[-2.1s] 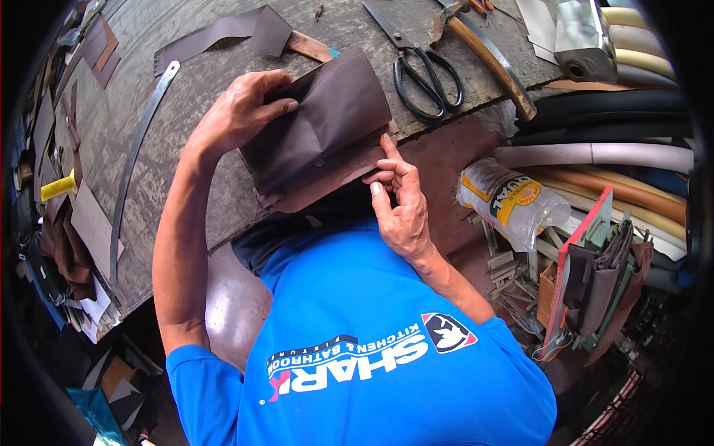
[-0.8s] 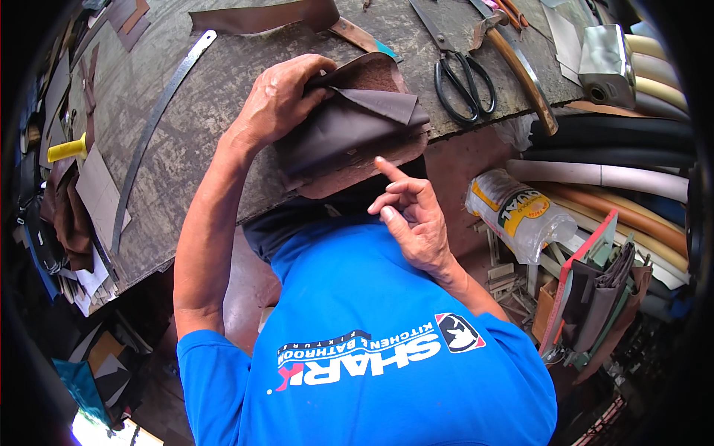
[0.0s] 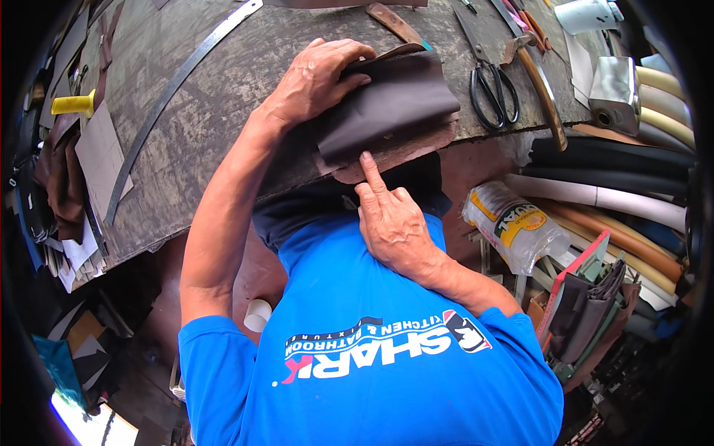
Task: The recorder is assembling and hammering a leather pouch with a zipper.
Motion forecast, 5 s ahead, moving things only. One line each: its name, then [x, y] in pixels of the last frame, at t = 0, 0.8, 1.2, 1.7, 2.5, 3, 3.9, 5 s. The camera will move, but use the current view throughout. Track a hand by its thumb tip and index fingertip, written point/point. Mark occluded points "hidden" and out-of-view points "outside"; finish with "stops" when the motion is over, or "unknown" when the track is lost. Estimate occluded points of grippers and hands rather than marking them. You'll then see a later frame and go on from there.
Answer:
brown leather pouch with lining: [387, 111] [368, 118] [303, 103] [333, 104] [342, 91] stops
left hand: [367, 78]/[373, 54] [327, 84]/[335, 58] [263, 99]/[256, 79] [287, 93]/[278, 70] [299, 78]/[290, 54] stops
right hand: [370, 209]/[366, 184] [520, 148]/[531, 140] [583, 116]/[588, 123] [588, 116]/[593, 126] [379, 156]/[382, 141] [373, 169]/[360, 150] [353, 196]/[351, 189] [361, 184]/[348, 148]

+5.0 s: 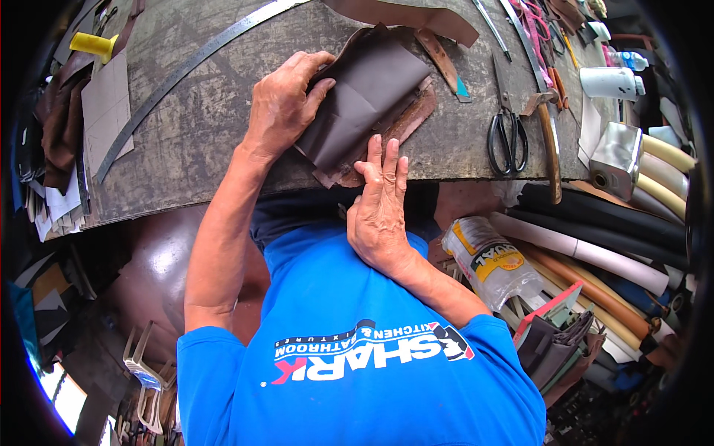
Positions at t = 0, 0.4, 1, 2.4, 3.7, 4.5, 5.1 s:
brown leather pouch with lining: [366, 105] [365, 106] [372, 106] [348, 104] [379, 99] [375, 97] [372, 98]
left hand: [329, 82]/[331, 58] [331, 80]/[332, 58] [330, 81]/[331, 58] [292, 85]/[295, 65] [328, 87]/[337, 61] stops
right hand: [366, 198]/[364, 161] [363, 201]/[362, 180] [375, 179]/[378, 155] [583, 181]/[588, 186] [428, 117]/[437, 107] [416, 133]/[418, 120] [410, 134]/[412, 124]

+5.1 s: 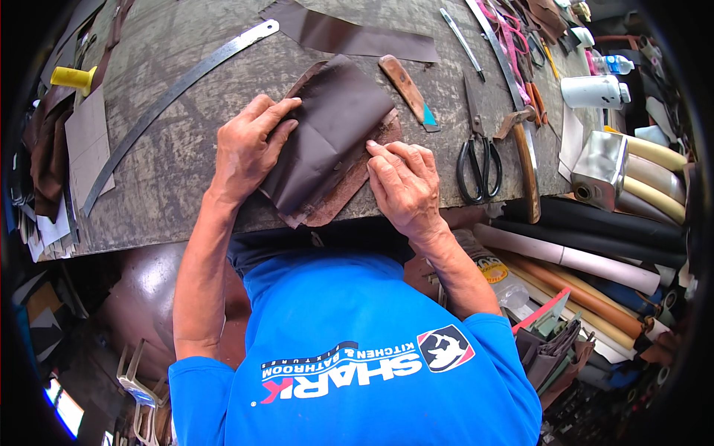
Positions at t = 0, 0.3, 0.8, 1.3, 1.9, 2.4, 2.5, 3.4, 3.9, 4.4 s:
brown leather pouch with lining: [329, 142] [329, 139] [249, 171] [239, 180] [243, 194] stops
dark brown fabric strip: [350, 38] [350, 38] [350, 38] [324, 30] [380, 141] [381, 166] [376, 163] [374, 162] [368, 150] [367, 144]
left hand: [294, 124]/[300, 100] [289, 126]/[295, 104] [224, 200]/[220, 186] [221, 228]/[207, 206] [371, 202]/[367, 186] [333, 103]/[340, 105] [324, 105]/[331, 104] [273, 131]/[300, 126] [277, 108]/[306, 98] [279, 117]/[310, 104]
right hand: [376, 167]/[377, 158] [378, 180]/[389, 168] [398, 104]/[409, 80] [357, 45]/[364, 39] [410, 147]/[414, 164] [441, 215]/[442, 220] [445, 215]/[447, 217] [462, 223]/[471, 212] [498, 219]/[503, 207] [372, 181]/[398, 146]

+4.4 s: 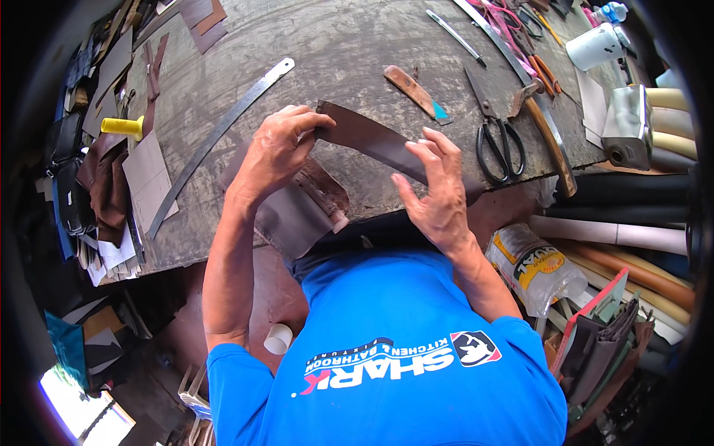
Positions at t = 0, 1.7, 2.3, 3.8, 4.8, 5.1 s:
dark brown fabric strip: [390, 147] [372, 236] [340, 196] [305, 203] [304, 208] [303, 210]
left hand: [309, 137]/[332, 122] [359, 243]/[349, 214] [299, 156]/[291, 146] [260, 171]/[263, 148] [282, 166]/[261, 148] [284, 170]/[261, 148]
right hand: [400, 178]/[413, 142] [376, 234]/[372, 223] [367, 224]/[367, 219] [346, 228]/[351, 226] [348, 241]/[354, 239] [348, 244]/[354, 243]

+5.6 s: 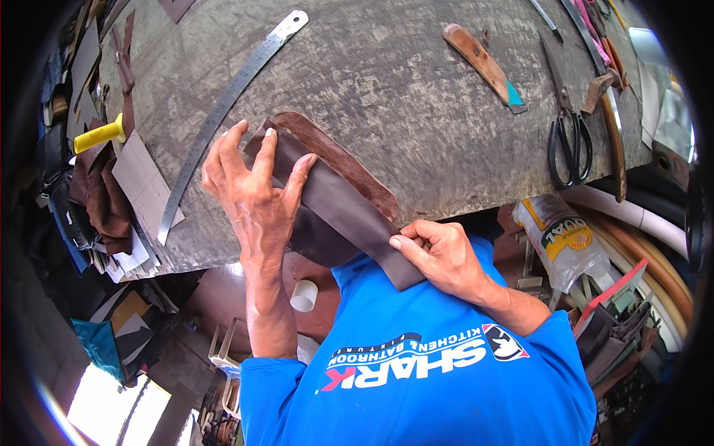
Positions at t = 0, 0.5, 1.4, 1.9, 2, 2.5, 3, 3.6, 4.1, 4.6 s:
dark brown fabric strip: [337, 205] [345, 211] [340, 204] [332, 189] [330, 190] [339, 191] [333, 186] [339, 186] [351, 204] [345, 191]
left hand: [310, 163]/[274, 133] [342, 184]/[273, 133] [339, 178]/[275, 132] [287, 130]/[273, 120] [273, 127]/[260, 116] [304, 150]/[287, 124] [305, 157]/[289, 124] [305, 156]/[284, 118] [334, 170]/[318, 147] [338, 183]/[336, 160]
right hand: [396, 241]/[401, 238] [393, 247]/[402, 243] [401, 256]/[383, 220] [399, 240]/[384, 215] [400, 237]/[386, 216] [381, 222]/[383, 210] [329, 200]/[319, 142] [343, 146]/[333, 110] [373, 194]/[353, 184] [477, 196]/[471, 178]

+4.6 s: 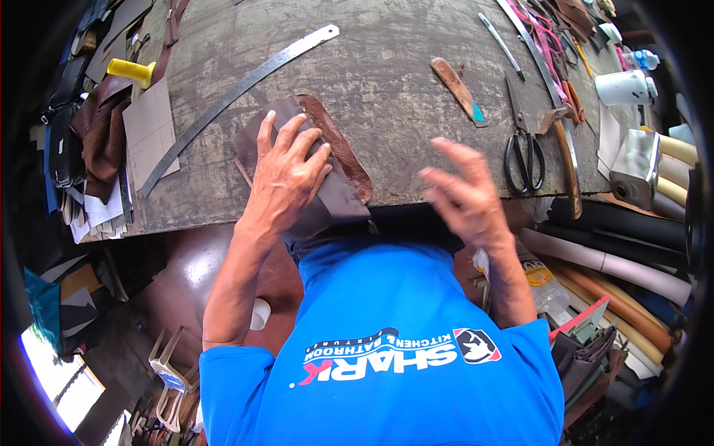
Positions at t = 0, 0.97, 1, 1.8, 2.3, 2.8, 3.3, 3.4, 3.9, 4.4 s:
brown leather pouch with lining: [310, 169] [295, 163] [295, 164] [296, 159] [300, 167] stops
dark brown fabric strip: [328, 174] [310, 161] [310, 161] [315, 160] stops
wooden-handled hammer: [567, 162] [500, 171] [472, 186] [401, 208] [394, 181] [376, 159] [360, 131] [358, 118] [348, 111] [391, 195]
left hand: [323, 166]/[326, 145] [314, 207]/[333, 184] [316, 206]/[333, 185] [324, 207]/[335, 193] [315, 201]/[317, 164] [319, 196]/[313, 151] [322, 193]/[312, 144] [322, 194]/[313, 144] [323, 194]/[314, 140] [319, 190]/[318, 142]
right hand: [439, 190]/[435, 172] [495, 181]/[501, 151] [474, 194]/[476, 163] [383, 201]/[361, 162] [374, 175]/[350, 136] [356, 153]/[334, 115] [337, 121]/[320, 87] [336, 113]/[321, 77] [320, 101]/[309, 67] [378, 188]/[355, 146]

